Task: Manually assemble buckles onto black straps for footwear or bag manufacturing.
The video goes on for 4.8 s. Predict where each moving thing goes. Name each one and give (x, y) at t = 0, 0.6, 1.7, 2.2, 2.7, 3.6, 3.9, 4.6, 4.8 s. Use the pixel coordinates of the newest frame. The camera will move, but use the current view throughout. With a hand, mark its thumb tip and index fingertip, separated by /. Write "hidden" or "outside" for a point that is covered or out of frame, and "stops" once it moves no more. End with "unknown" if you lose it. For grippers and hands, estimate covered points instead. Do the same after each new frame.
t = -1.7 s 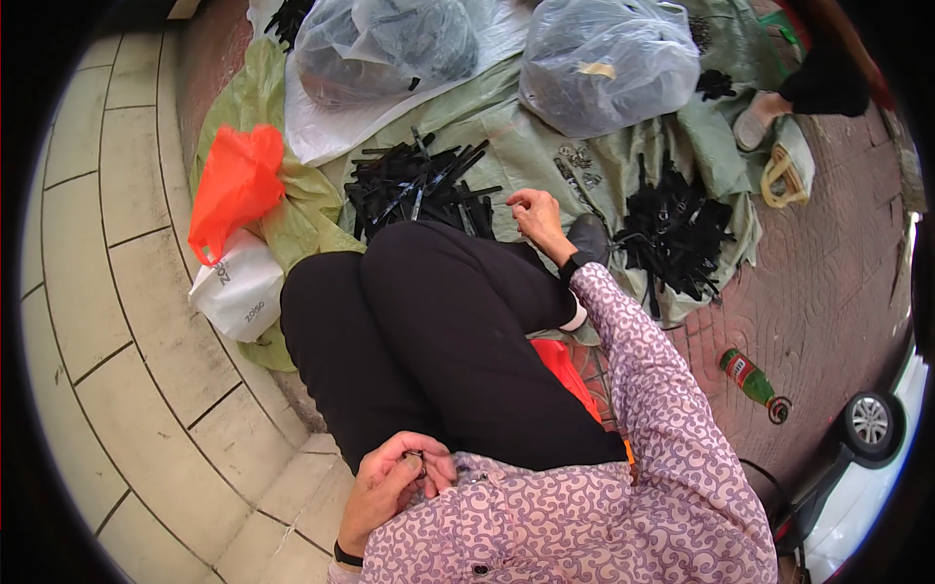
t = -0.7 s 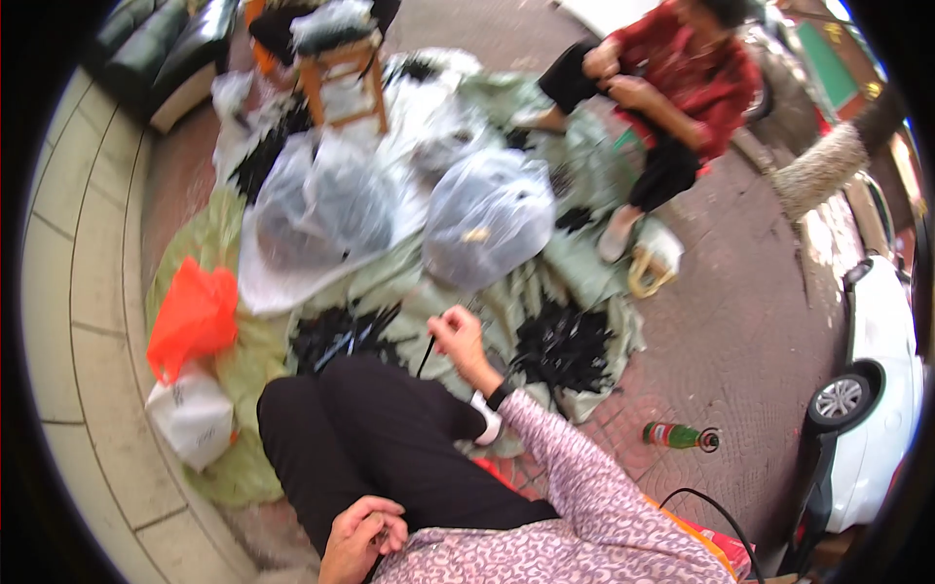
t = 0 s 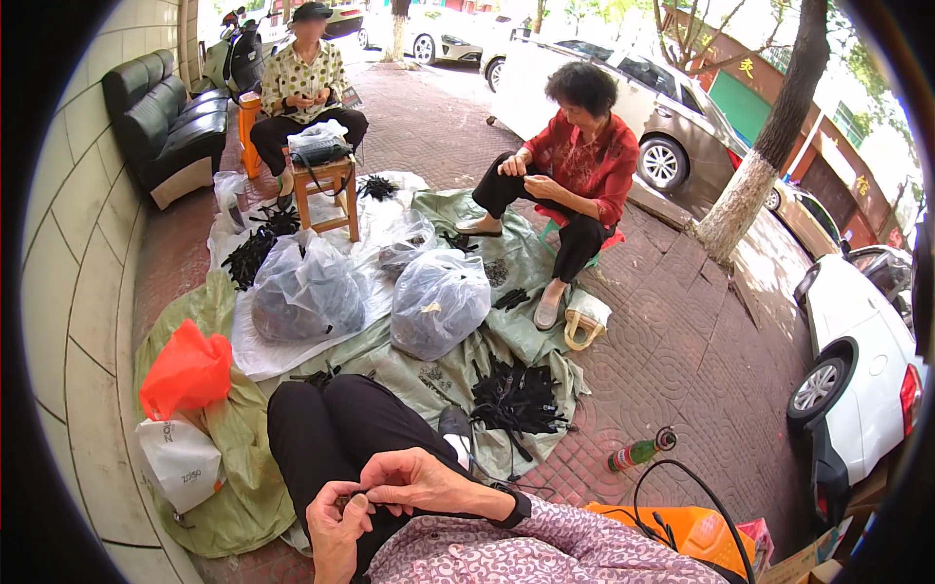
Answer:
black strap: (371, 496) (393, 490) (389, 493) (388, 477) (380, 493) (382, 476) (386, 486) (394, 495) (395, 493)
metal buckle: hidden hidden hidden (359, 509) (375, 506) (379, 487) (386, 496) stops
handful of metal buckles: hidden (349, 501) (355, 518) (351, 501) (355, 506) (363, 517) (359, 516) (352, 515) (352, 513)
left hand: (361, 497)/(358, 490) (368, 482)/(370, 488) (387, 504)/(385, 502) (355, 500)/(360, 472) (372, 508)/(369, 464) (360, 487)/(376, 480) (373, 494)/(383, 483) stops
right hand: (371, 494)/(367, 492) (402, 501)/(389, 482) (400, 489)/(389, 484) (396, 478)/(396, 475) (385, 495)/(373, 487) (384, 484)/(379, 479) (393, 497)/(380, 487) (404, 496)/(392, 489) (403, 492)/(396, 480)

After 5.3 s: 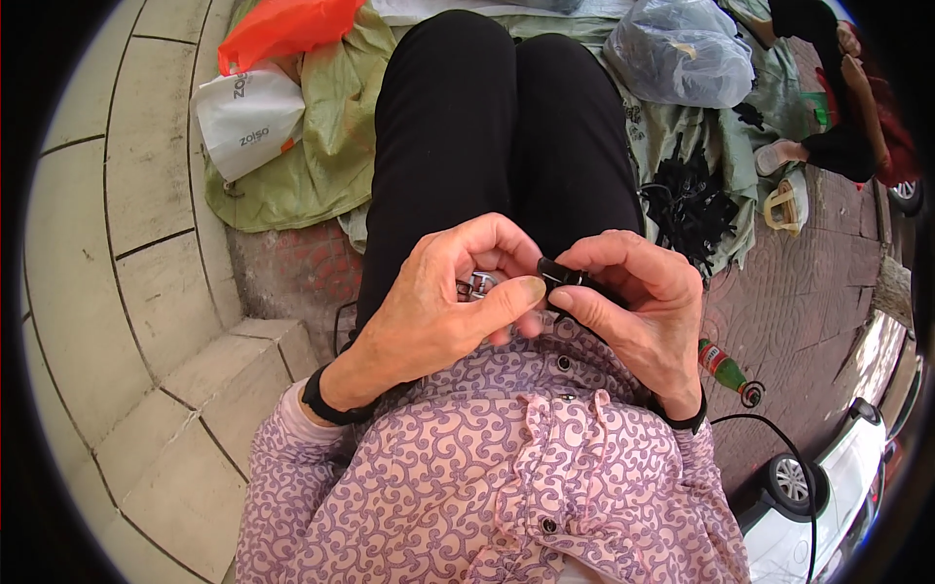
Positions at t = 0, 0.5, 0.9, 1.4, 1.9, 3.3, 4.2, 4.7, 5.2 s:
black strap: (577, 280) (563, 354) (553, 379) (537, 403) (537, 399) (593, 321) stops
metal buckle: (580, 279) (550, 353) (544, 379) (538, 398) (542, 396) (599, 319) (597, 331) stops
handful of metal buckles: (476, 286) hidden hidden hidden hidden (526, 288) (528, 297) (526, 294) (523, 291)
left hand: (542, 275)/(536, 265) (523, 350)/(503, 383) (517, 378)/(493, 402) (509, 403)/(489, 427) (509, 398)/(494, 425) (594, 302)/(572, 311) (590, 299)/(567, 314) (589, 251)/(563, 300) (589, 285)/(558, 307)
right hand: (561, 301)/(567, 265) (544, 363)/(547, 338) (529, 397)/(544, 369) (534, 415)/(547, 394) (538, 414)/(550, 388) (603, 325)/(608, 296) (590, 345)/(602, 315) (589, 343)/(607, 327) (599, 335)/(609, 323)

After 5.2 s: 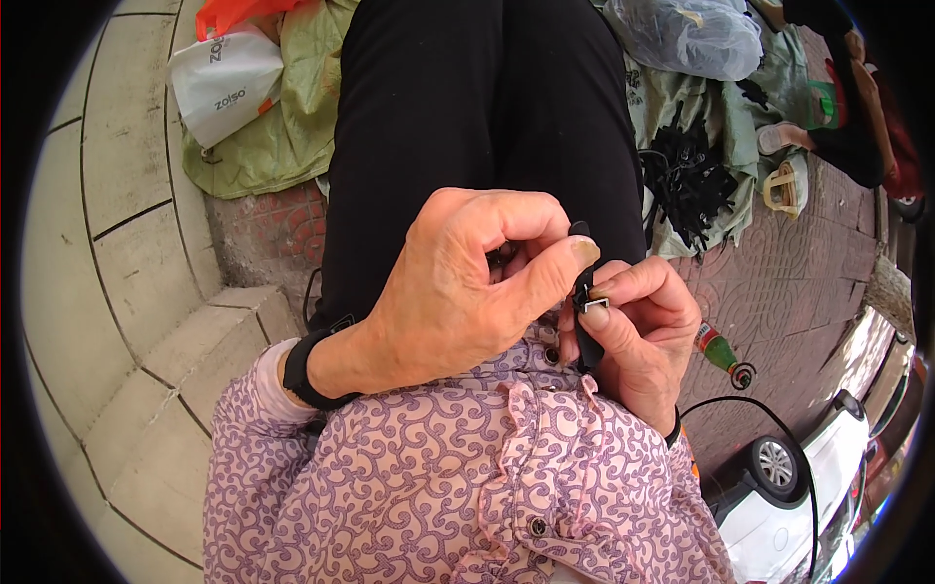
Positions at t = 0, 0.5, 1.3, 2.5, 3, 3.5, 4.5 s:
black strap: (583, 295) (587, 291) (589, 279) (566, 285) (554, 278) (561, 282) (578, 291)
metal buckle: (595, 305) (597, 301) (602, 295) (577, 289) (564, 283) (567, 283) (577, 279)
left hand: (581, 252)/(544, 276) (580, 259)/(549, 279) (580, 241)/(542, 276) (562, 301)/(566, 265) (558, 298)/(552, 264) (558, 301)/(554, 269) (570, 298)/(549, 280)
right hand: (590, 310)/(602, 296) (591, 307)/(604, 289) (594, 305)/(611, 290) (580, 297)/(590, 280) (577, 293)/(582, 275) (572, 288)/(572, 251) (580, 290)/(581, 274)

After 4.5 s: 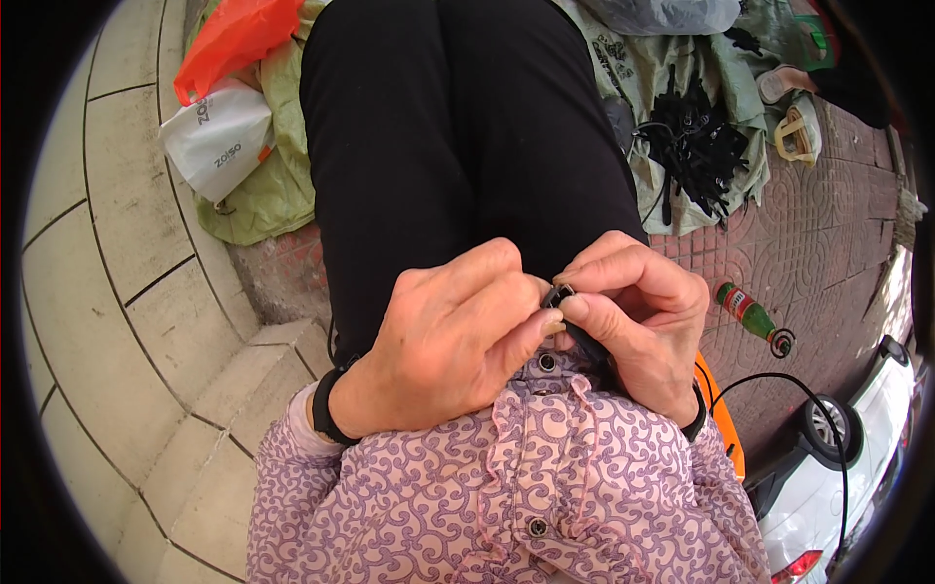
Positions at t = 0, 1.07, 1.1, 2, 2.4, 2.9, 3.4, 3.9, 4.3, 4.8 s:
black strap: (564, 307) (514, 354) (514, 359) (503, 352) (505, 366) (503, 377) (504, 413) (521, 381) (543, 406) (540, 400)
metal buckle: (561, 295) (540, 365) (542, 368) (525, 362) (537, 368) (544, 378) (543, 419) (534, 380) (530, 383) (524, 385)
left hand: (557, 315)/(532, 301) (506, 368)/(513, 377) (499, 373)/(501, 388) (530, 417)/(533, 350) (534, 412)/(534, 362) (538, 411)/(535, 378) (532, 437)/(527, 420) (540, 406)/(534, 368) (532, 416)/(499, 406) (509, 405)/(489, 402)
right hand: (567, 305)/(564, 289) (548, 378)/(549, 327) (549, 382)/(551, 332) (536, 366)/(547, 316) (547, 369)/(551, 322) (551, 359)/(558, 326) (558, 407)/(569, 374) (553, 381)/(566, 344) (547, 397)/(562, 365) (547, 396)/(564, 360)

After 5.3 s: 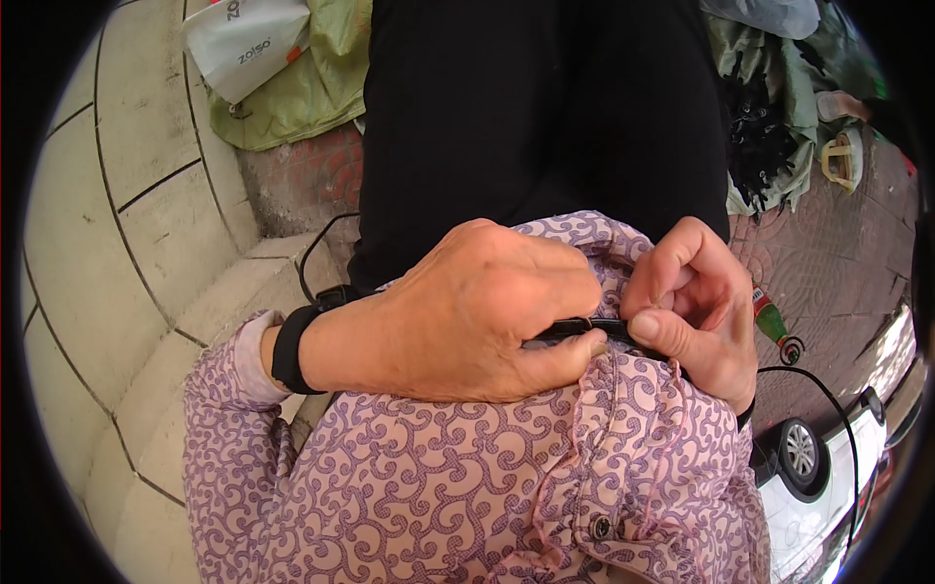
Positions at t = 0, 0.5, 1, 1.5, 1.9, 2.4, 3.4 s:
black strap: (599, 327) (608, 259) (620, 259) (620, 247) (614, 250) (605, 252) (586, 278)
metal buckle: (586, 324) (624, 261) (644, 277) (648, 252) (640, 254) (633, 254) (617, 285)
left hand: (579, 342)/(559, 324) (592, 273)/(586, 263) (618, 276)/(619, 272) (624, 265)/(624, 259) (621, 279)/(639, 233) (620, 280)/(635, 233) (595, 293)/(620, 258)
right hand: (633, 321)/(661, 281) (670, 257)/(683, 219) (658, 321)/(657, 292) (676, 263)/(673, 243) (664, 255)/(661, 249) (655, 257)/(663, 249) (624, 287)/(616, 248)

